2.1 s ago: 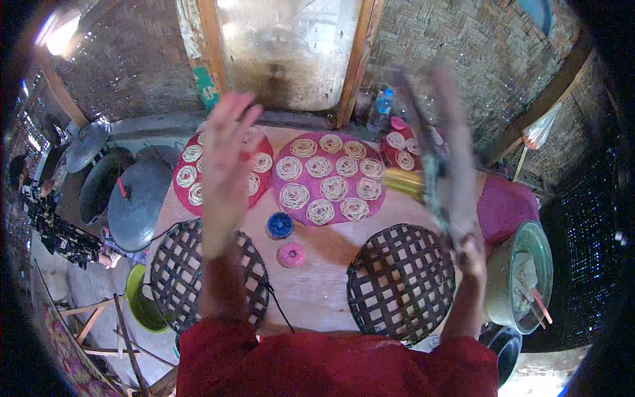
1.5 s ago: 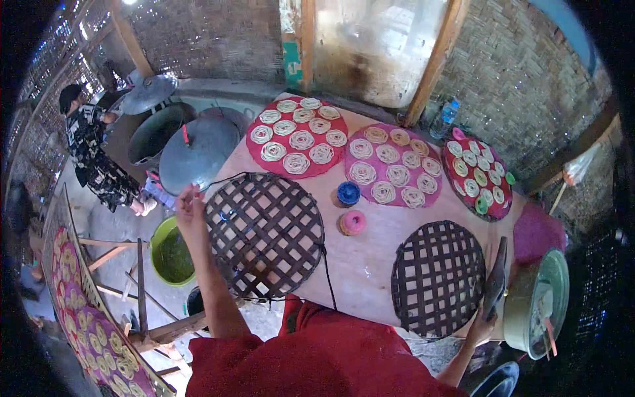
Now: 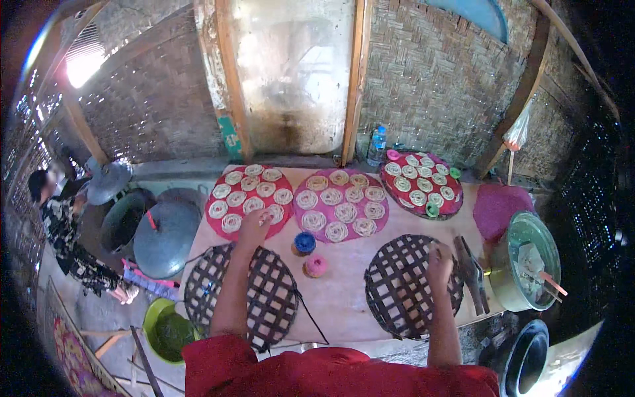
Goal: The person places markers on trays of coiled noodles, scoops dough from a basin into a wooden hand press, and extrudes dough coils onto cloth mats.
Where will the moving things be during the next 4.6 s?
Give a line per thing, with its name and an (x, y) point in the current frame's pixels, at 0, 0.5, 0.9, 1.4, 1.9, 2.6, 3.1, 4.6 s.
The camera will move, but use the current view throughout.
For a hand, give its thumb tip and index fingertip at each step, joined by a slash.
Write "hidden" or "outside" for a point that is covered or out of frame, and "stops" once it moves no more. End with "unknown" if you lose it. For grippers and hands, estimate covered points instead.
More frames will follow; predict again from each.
purple mat of noodle coils: (341, 205) (341, 205) (348, 213) (335, 205) (332, 164) (226, 297) (230, 299) (213, 308)
blue plastic marker cup: (305, 242) (305, 242) (305, 242) (305, 242) (305, 242) (305, 242) (305, 242) (205, 248)
left hand: (270, 217)/(266, 209) (294, 188)/(293, 189) (301, 194)/(299, 196) (290, 190)/(286, 192) (286, 161)/(283, 160) (186, 313)/(186, 315) (190, 313)/(189, 314) (173, 338)/(173, 337)
right hand: (432, 248)/(434, 246) (387, 226)/(391, 226) (396, 222)/(395, 226) (381, 213)/(380, 218) (387, 166)/(388, 166) (276, 255)/(277, 253) (282, 254)/(286, 254) (217, 239)/(218, 235)

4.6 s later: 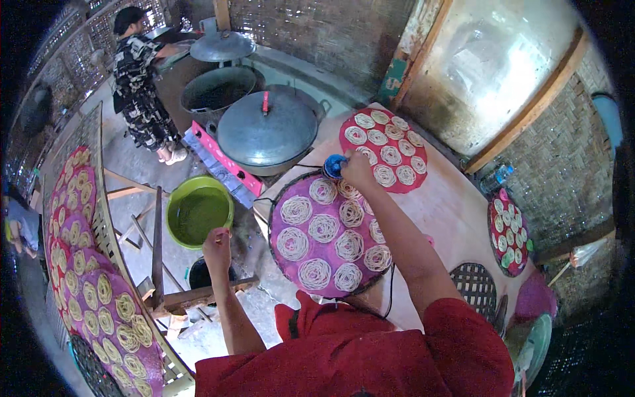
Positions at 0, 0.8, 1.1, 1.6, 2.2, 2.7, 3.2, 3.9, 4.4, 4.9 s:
blue plastic marker cup: (335, 166) (309, 214) (309, 214) (309, 214) (309, 214) (310, 214) (271, 207) (274, 224) stops
blue plastic marker cup: hidden (296, 183) (316, 182) (370, 180) (391, 190) (369, 184) (338, 170) (375, 266) (371, 278) (372, 280)
left hand: (225, 232)/(225, 231) (302, 212)/(286, 191) (302, 201)/(301, 194) (232, 200)/(227, 190) (238, 250)/(232, 240) (303, 207)/(297, 203) (256, 204)/(252, 204) (261, 221)/(256, 221) (258, 220)/(255, 216) (248, 194)/(245, 188)
right hand: (345, 164)/(347, 161) (301, 185)/(298, 182) (320, 180)/(323, 177) (377, 176)/(379, 172) (397, 187)/(398, 186) (376, 181)/(377, 178) (345, 167)/(349, 163) (382, 257)/(382, 255) (377, 271)/(376, 266) (476, 299)/(476, 299)

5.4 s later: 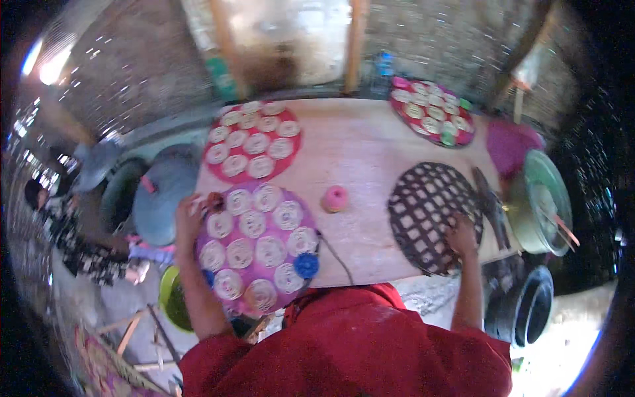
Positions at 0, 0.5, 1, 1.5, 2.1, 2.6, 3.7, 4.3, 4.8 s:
black lattice tray: (435, 217) (439, 221) (411, 192) (244, 244) (247, 247) (247, 247) (254, 244) (235, 250) (155, 241)
left hand: (201, 205)/(198, 195) (213, 192)/(213, 189) (203, 192)/(201, 183) (156, 262)/(151, 254) (168, 277)/(164, 269) (168, 275)/(164, 268) (192, 260)/(190, 256) (172, 274)/(172, 271) (143, 317)/(144, 312)
right hand: (448, 229)/(453, 214) (452, 230)/(461, 217) (437, 203)/(447, 190) (266, 244)/(264, 223) (264, 248)/(262, 227) (264, 249)/(262, 228) (309, 196)/(308, 191) (284, 190)/(285, 182) (232, 188)/(233, 186)

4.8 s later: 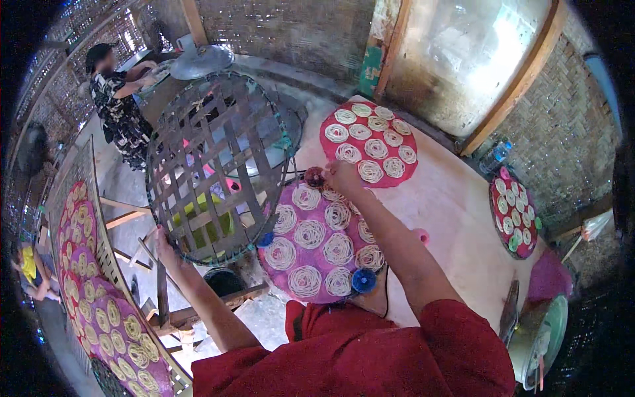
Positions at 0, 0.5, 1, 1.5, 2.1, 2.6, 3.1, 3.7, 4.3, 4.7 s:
red mat of noodle coils: (369, 143) (369, 143) (369, 143) (369, 143) (369, 143) (369, 143) (369, 143) (361, 147) (361, 149) (382, 135)
black lattice tray: (219, 168) (225, 184) (286, 206) (323, 231) (324, 231) (330, 224) (331, 239) stops
dark red plastic marker cup: (316, 177) (357, 175) hidden hidden hidden hidden hidden hidden hidden hidden
left hand: (161, 228)/(164, 224) (158, 234)/(162, 230) (200, 220)/(201, 218) (255, 221)/(249, 220) (257, 223)/(250, 221) (255, 223)/(245, 218) (313, 141)/(312, 133) (318, 128)/(320, 130) (328, 120)/(323, 121) (345, 101)/(339, 99)
right hand: (328, 171)/(329, 169) (368, 169)/(369, 171) (371, 171)/(366, 172) (392, 217)/(394, 210) (388, 219)/(394, 208) (389, 220)/(395, 208) (427, 163)/(427, 168) (413, 170)/(414, 170) (411, 176)/(414, 179) (429, 140)/(429, 145)

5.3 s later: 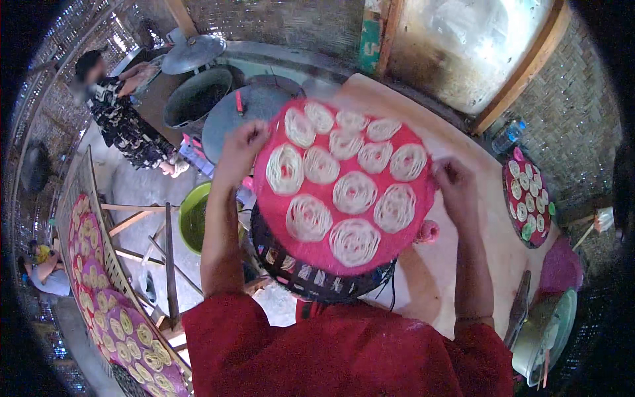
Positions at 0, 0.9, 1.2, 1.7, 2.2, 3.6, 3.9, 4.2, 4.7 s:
red mat of noodle coils: (344, 184) (326, 225) stops
pink plastic marker cups: (428, 231) (428, 231) (425, 233) (423, 229) hidden (213, 251) (238, 252) (279, 246) (297, 240)
blue plastic marker cup: hidden hidden hidden (402, 229) (329, 247) (312, 296) stops
yellow plastic marker cup: hidden hidden hidden hidden hidden (257, 205) (253, 219) (259, 218) (259, 218)
golden yellow plastic marker cup: hidden hidden hidden hidden hidden (209, 244) (233, 247) (288, 241) (390, 198)
left hand: (266, 136)/(269, 133) (252, 220)/(249, 215) (250, 219)/(247, 215) (297, 235)/(285, 203) (332, 263)/(317, 224) (230, 250)/(200, 231) (249, 252)/(220, 232) (298, 262)/(274, 226) (312, 259)/(293, 223)
right hand: (433, 167)/(432, 170) (404, 233)/(405, 233) (430, 234)/(435, 216) (410, 238)/(414, 214) (336, 241)/(339, 226) (265, 193)/(264, 190) (256, 212)/(258, 204) (301, 220)/(301, 214) (402, 190)/(403, 187)

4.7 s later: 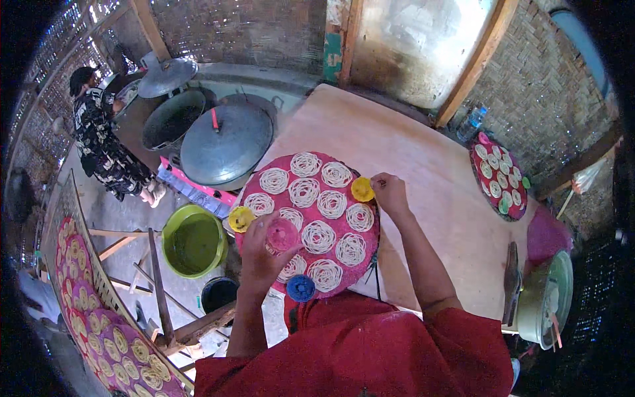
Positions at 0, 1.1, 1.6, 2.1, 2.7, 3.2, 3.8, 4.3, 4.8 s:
red mat of noodle coils: (309, 222) (309, 222) (309, 222) (309, 222) (309, 222) (309, 222) (297, 215) (305, 225) (299, 253)
black lattice tray with cord handles: hidden hidden (335, 223) (319, 225) (298, 225) (299, 223) (293, 219) (309, 230) (305, 250)
black lattice tray: (313, 225) (313, 225) (313, 225) (313, 225) (313, 225) (313, 225) (299, 218) (308, 228) (301, 257)
pink plastic marker cups: (282, 234) (469, 259) stops
blue plastic marker cup: (301, 288) (301, 288) (301, 288) (301, 288) (301, 288) (301, 288) (283, 280) (298, 302) (276, 354)
yellow plastic marker cup: (241, 219) (241, 219) (241, 219) (241, 219) (241, 219) (241, 219) (234, 212) (233, 218) (229, 253)
golden yellow plastic marker cup: (363, 189) (368, 186) (368, 186) (368, 186) (368, 186) (368, 186) (356, 180) (362, 182) (358, 208)
left hand: (298, 249)/(276, 214) (475, 237)/(478, 219) (232, 205)/(210, 188) (210, 216)/(232, 226) (194, 190)/(209, 196) (217, 216)/(234, 226) (158, 129)/(175, 127) (155, 77)/(178, 79) (144, 105)/(168, 107)
right hand: (374, 181)/(375, 178) (479, 248)/(476, 241) (407, 265)/(405, 259) (385, 285)/(390, 282) (511, 249)/(497, 240) (509, 237)/(495, 229) (529, 223)/(498, 204) (554, 203)/(516, 181) (546, 256)/(506, 227)

